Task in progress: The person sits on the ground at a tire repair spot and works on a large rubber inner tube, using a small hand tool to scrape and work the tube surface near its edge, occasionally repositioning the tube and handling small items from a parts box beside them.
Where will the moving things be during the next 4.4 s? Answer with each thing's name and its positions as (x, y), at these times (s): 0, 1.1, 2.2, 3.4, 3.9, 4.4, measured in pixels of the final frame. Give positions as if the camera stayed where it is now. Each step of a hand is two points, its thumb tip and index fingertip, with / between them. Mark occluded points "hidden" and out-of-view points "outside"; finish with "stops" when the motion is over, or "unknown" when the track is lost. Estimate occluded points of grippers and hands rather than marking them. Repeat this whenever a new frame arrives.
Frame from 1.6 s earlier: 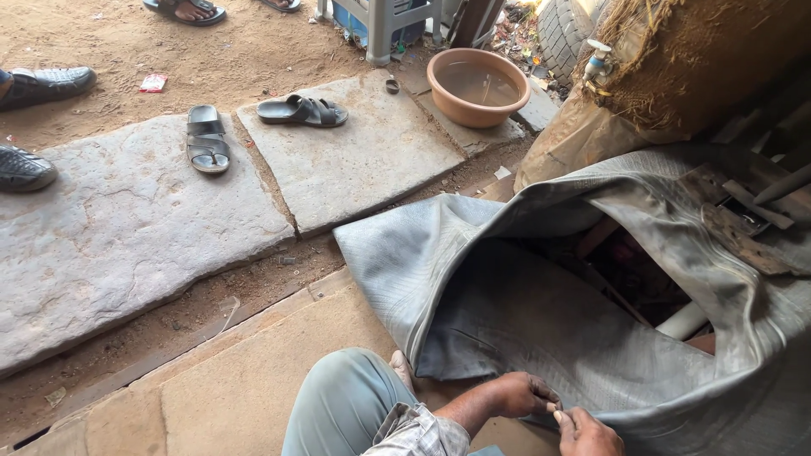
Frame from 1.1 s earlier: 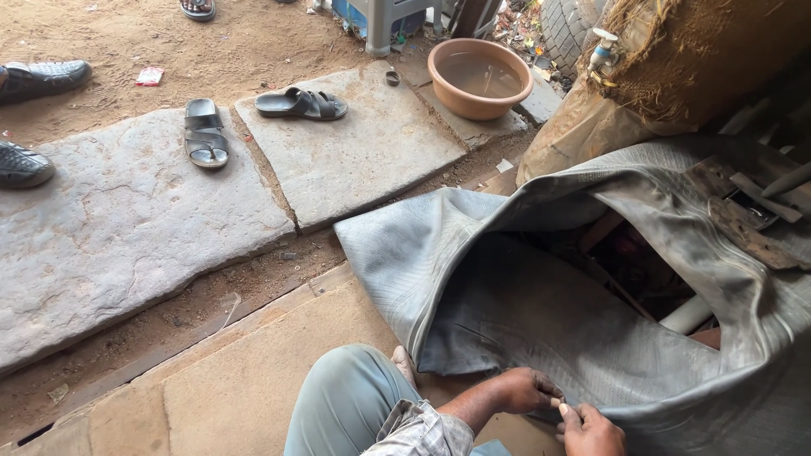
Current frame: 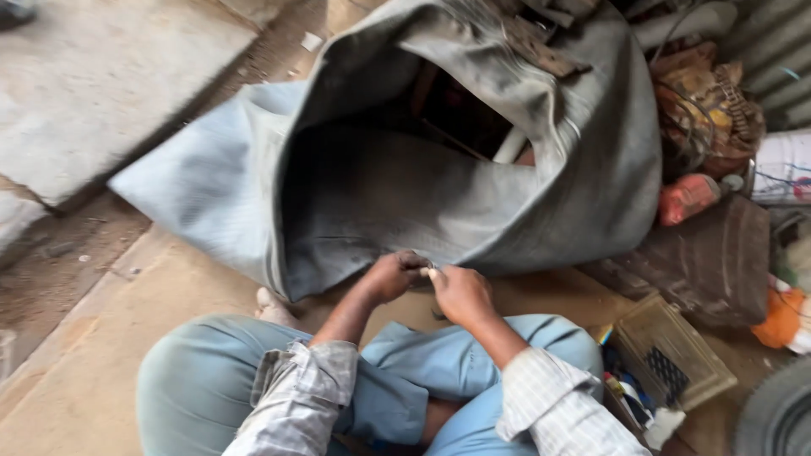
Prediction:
large grey rubber inner tube: (431, 165) (427, 166) (442, 165) (451, 163) stops
small metal valve tool: (430, 267) (427, 269) (449, 245) (434, 250) stops
left hand: (425, 273)/(428, 266) (420, 266)/(426, 261) (413, 259)/(410, 254) (417, 259)/(417, 251) (418, 259)/(417, 254) (415, 248)/(418, 257)
right hand: (431, 272)/(440, 284) (428, 263)/(430, 282) (453, 251)/(449, 246) (436, 255)/(438, 248) stops

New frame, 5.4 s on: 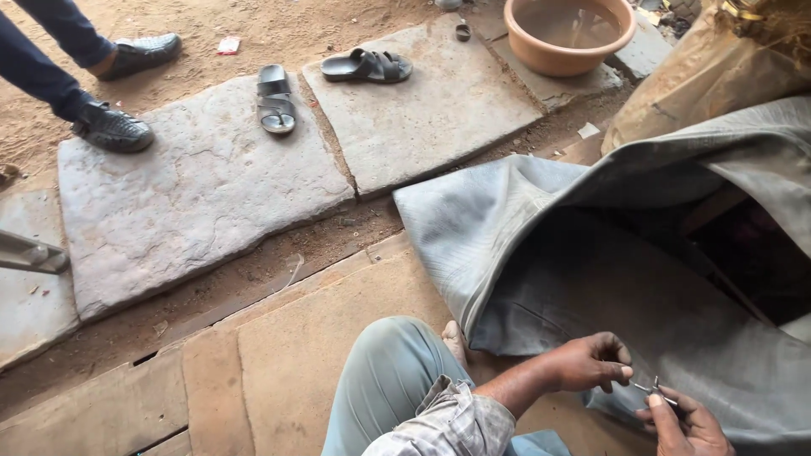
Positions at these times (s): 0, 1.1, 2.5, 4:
large grey rubber inner tube: (672, 285) (693, 294) (683, 273) (676, 269)
small metal valve tool: (655, 391) (639, 387) (632, 367) (631, 367)
left hand: (631, 370)/(628, 366) (632, 386)/(631, 379) (613, 365)/(618, 362) (612, 363)/(617, 363)
right hand: (657, 398)/(658, 395) (637, 393)/(644, 389) (633, 373)/(636, 357) (630, 369)/(637, 363)

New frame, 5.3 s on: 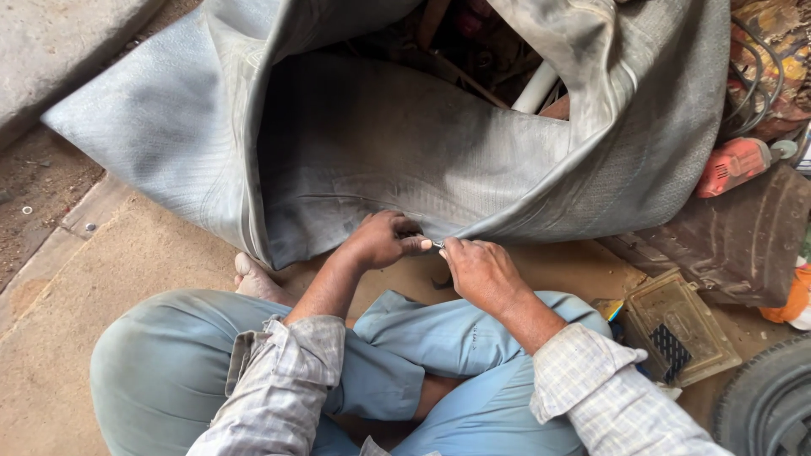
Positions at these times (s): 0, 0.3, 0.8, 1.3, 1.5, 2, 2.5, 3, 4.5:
right hand: (445, 251)/(454, 251) (453, 263)/(450, 259) (435, 262)/(445, 264) (432, 259)/(438, 268) (433, 257)/(433, 268) (437, 249)/(431, 263) (443, 262)/(438, 237) (446, 260)/(437, 242) (435, 247)/(430, 258)

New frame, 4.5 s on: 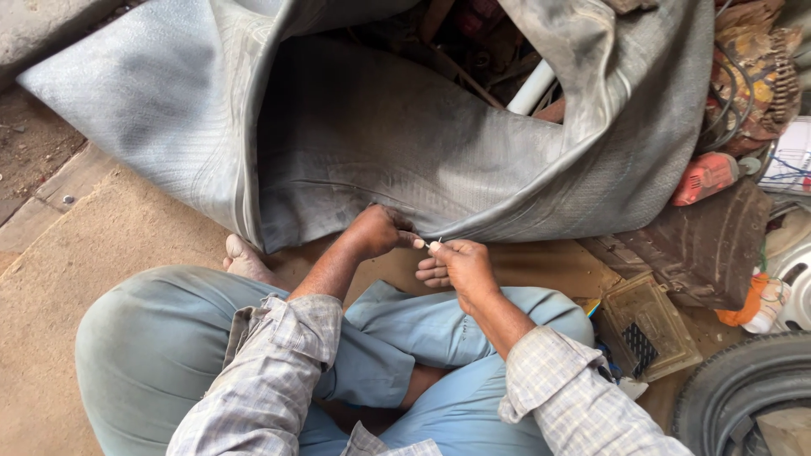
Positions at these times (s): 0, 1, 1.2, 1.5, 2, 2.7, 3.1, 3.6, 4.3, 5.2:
large grey rubber inner tube: (428, 101) (450, 108) (444, 105) (438, 100) (436, 108) (433, 104) (428, 102) (449, 113) (447, 124) (450, 125)
small metal valve tool: (435, 244) (446, 234) (449, 236) (442, 241) (436, 247) (433, 245) (429, 242) (432, 251) stops
left hand: (421, 247)/(414, 234) (422, 232)/(417, 230) (423, 234)/(417, 229) (426, 241)/(423, 238) (424, 246)/(421, 239) (426, 244)/(430, 240) (418, 244)/(421, 234) (425, 247)/(429, 237) (430, 251)/(435, 243) (427, 245)/(427, 242)
right hand: (434, 245)/(428, 255) (444, 255)/(449, 208) (453, 253)/(442, 223) (455, 253)/(445, 237) (447, 257)/(439, 241) (437, 257)/(436, 234) (439, 254)/(436, 237) (441, 264)/(437, 238) (438, 267)/(442, 242) (449, 263)/(446, 249)

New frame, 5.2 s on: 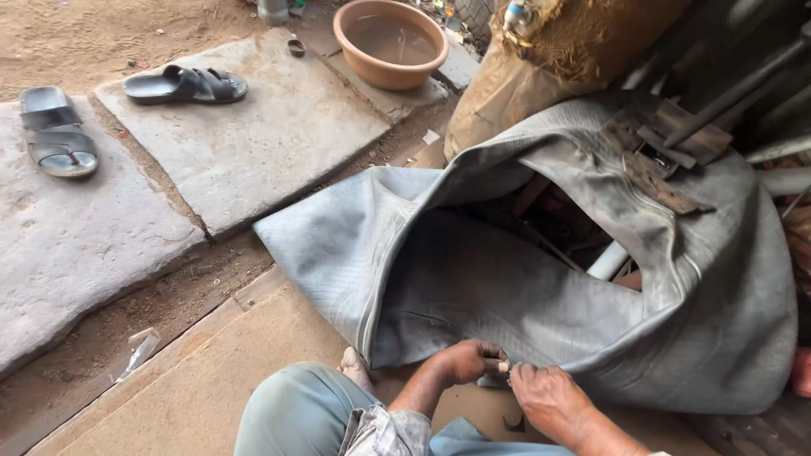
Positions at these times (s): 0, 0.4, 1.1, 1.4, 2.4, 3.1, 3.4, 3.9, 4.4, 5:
large grey rubber inner tube: (532, 266) (532, 270) (520, 260) (522, 254) (513, 250) stops
small metal valve tool: (512, 372) (511, 367) (494, 364) (501, 369) (501, 372) (500, 378) (508, 382) (510, 377) stops
left hand: (507, 368)/(507, 366) (507, 368)/(509, 365) (474, 346)/(464, 340) (485, 343)/(472, 343) stops
right hand: (529, 388)/(526, 374) (526, 382)/(528, 378) (505, 379)/(504, 376) (513, 385)/(511, 378) (499, 374)/(509, 382) (504, 370)/(495, 384) (513, 362)/(500, 383) (506, 393)/(511, 363) (515, 385)/(514, 366) (507, 380)/(510, 369)

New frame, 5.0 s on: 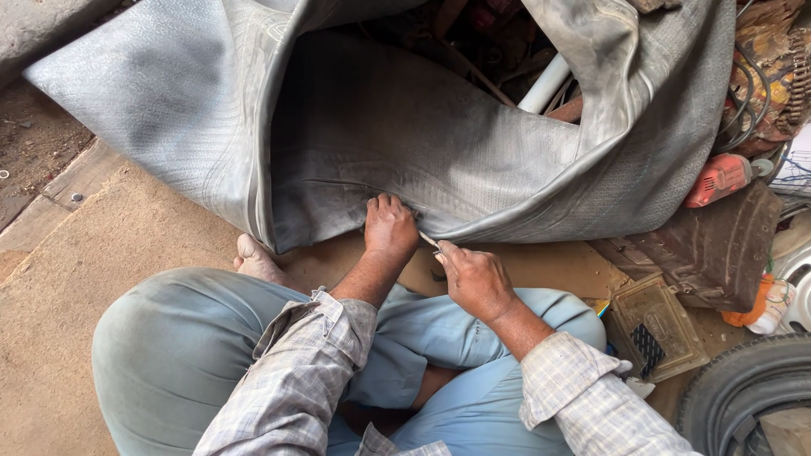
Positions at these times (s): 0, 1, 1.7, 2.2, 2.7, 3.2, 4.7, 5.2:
large grey rubber inner tube: (438, 101) (440, 97) (446, 102) (444, 103) (445, 101) (443, 98) (465, 133) (465, 136)
left hand: (414, 215)/(396, 213) (414, 214)/(399, 213) (411, 215)/(402, 212) (413, 217)/(402, 214) (413, 220)/(407, 216) (429, 240)/(431, 236) (438, 263)/(439, 252) (440, 258)/(440, 250)

